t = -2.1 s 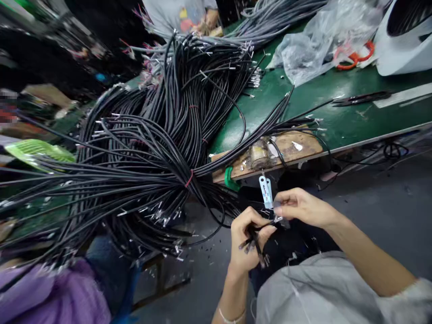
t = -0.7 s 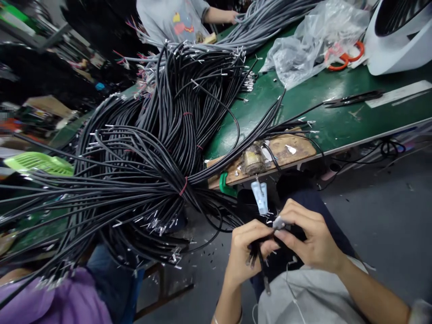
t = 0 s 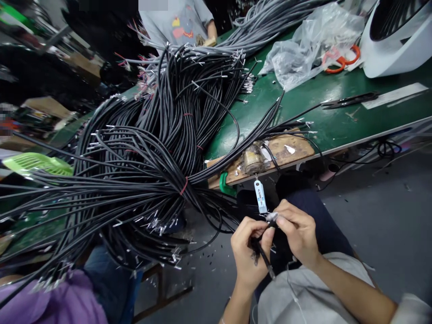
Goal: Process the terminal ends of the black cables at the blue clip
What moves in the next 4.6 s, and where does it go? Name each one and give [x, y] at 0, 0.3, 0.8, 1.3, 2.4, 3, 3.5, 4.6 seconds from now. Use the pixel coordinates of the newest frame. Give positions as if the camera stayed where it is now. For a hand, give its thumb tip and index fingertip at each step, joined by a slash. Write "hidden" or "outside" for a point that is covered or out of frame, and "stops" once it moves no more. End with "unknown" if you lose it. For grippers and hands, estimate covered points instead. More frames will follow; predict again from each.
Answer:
left hand: [270, 229]/[269, 230] [269, 224]/[272, 225] [273, 223]/[275, 226] [266, 222]/[270, 241] [269, 224]/[270, 224] [270, 237]/[269, 239] [263, 222]/[258, 226] [264, 231]/[273, 230]
right hand: [277, 215]/[271, 225] [281, 210]/[280, 207] [283, 216]/[283, 208] [275, 211]/[270, 206] [280, 209]/[279, 213] [269, 230]/[277, 241] [258, 182]/[255, 199] [276, 217]/[279, 218]

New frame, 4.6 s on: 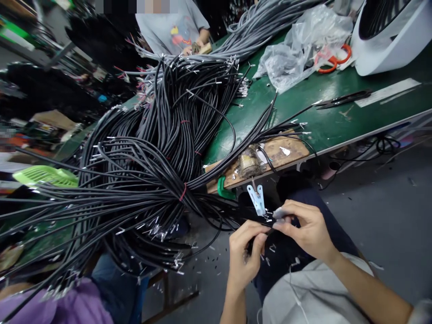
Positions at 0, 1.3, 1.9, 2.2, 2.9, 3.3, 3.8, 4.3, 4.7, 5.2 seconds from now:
left hand: [263, 233]/[271, 232] [265, 223]/[271, 232] [272, 233]/[272, 242] [269, 227]/[269, 238] [264, 225]/[269, 239] [259, 224]/[265, 239] [266, 231]/[265, 237] [262, 220]/[262, 225] [259, 228]/[266, 230] [275, 226]/[273, 221]
right hand: [274, 218]/[276, 219] [270, 214]/[271, 222] [268, 217]/[270, 226] [271, 222]/[272, 222] [267, 219]/[268, 221] [266, 221]/[265, 224] [261, 209]/[271, 223] [256, 184]/[251, 201] [279, 187]/[272, 196] [266, 241]/[265, 226]

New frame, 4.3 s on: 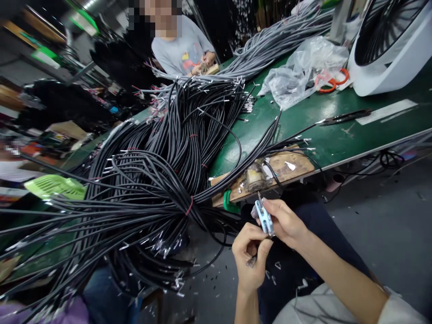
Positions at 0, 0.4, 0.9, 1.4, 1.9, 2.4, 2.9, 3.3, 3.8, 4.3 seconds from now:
left hand: [269, 237]/[268, 243] [266, 246]/[273, 249] [282, 245]/[279, 239] [274, 248]/[276, 244] [287, 258]/[288, 264] [275, 248]/[279, 254] [279, 249]/[275, 265] [269, 248]/[273, 263] [264, 242]/[270, 252] [274, 263]/[274, 268]
right hand: [263, 200]/[257, 218] [285, 202]/[278, 211] [273, 261]/[271, 245] [279, 231]/[280, 241] [278, 231]/[293, 246] [280, 236]/[282, 245] [279, 237]/[282, 243] [277, 238]/[278, 229] [277, 238]/[272, 226] [279, 250]/[284, 270]

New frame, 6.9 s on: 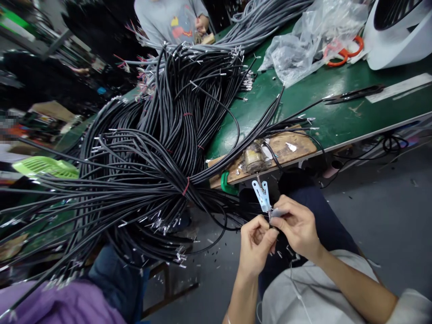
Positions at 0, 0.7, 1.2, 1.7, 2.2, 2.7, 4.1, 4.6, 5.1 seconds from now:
black cable bundle with red band: [186, 186] [185, 186] [186, 184] [185, 187] [186, 183] [191, 184] hidden [91, 95] [165, 131]
left hand: [276, 229]/[269, 240] [266, 232]/[260, 240] [267, 216]/[262, 228] [256, 242]/[258, 241] [248, 216]/[254, 202] [262, 218]/[269, 211] unknown
right hand: [270, 218]/[275, 223] [253, 186]/[263, 201] [266, 179]/[256, 202] [282, 203]/[272, 207] [284, 218]/[276, 214] [301, 211]/[294, 208] unknown

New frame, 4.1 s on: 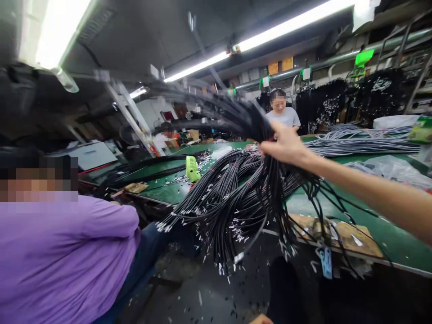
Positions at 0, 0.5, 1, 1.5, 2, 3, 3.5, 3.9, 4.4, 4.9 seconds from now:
black cable bundle with red band: [267, 133] [265, 164] [264, 181] [265, 178] [263, 181] [271, 170] stops
black cable bundle with red band: [229, 165] [229, 165] [229, 165] [228, 166] [196, 131] [264, 196] [275, 211] stops

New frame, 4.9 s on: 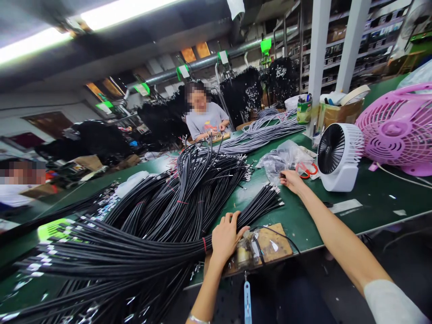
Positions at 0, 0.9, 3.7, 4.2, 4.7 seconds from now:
black cable bundle with red band: [205, 246] [208, 243] outside outside hidden
left hand: [245, 225]/[240, 213] [243, 228]/[246, 211] outside unknown
right hand: [274, 170]/[274, 169] [276, 169]/[276, 168] [216, 265]/[207, 258] [160, 302]/[161, 279] [172, 171]/[182, 150]

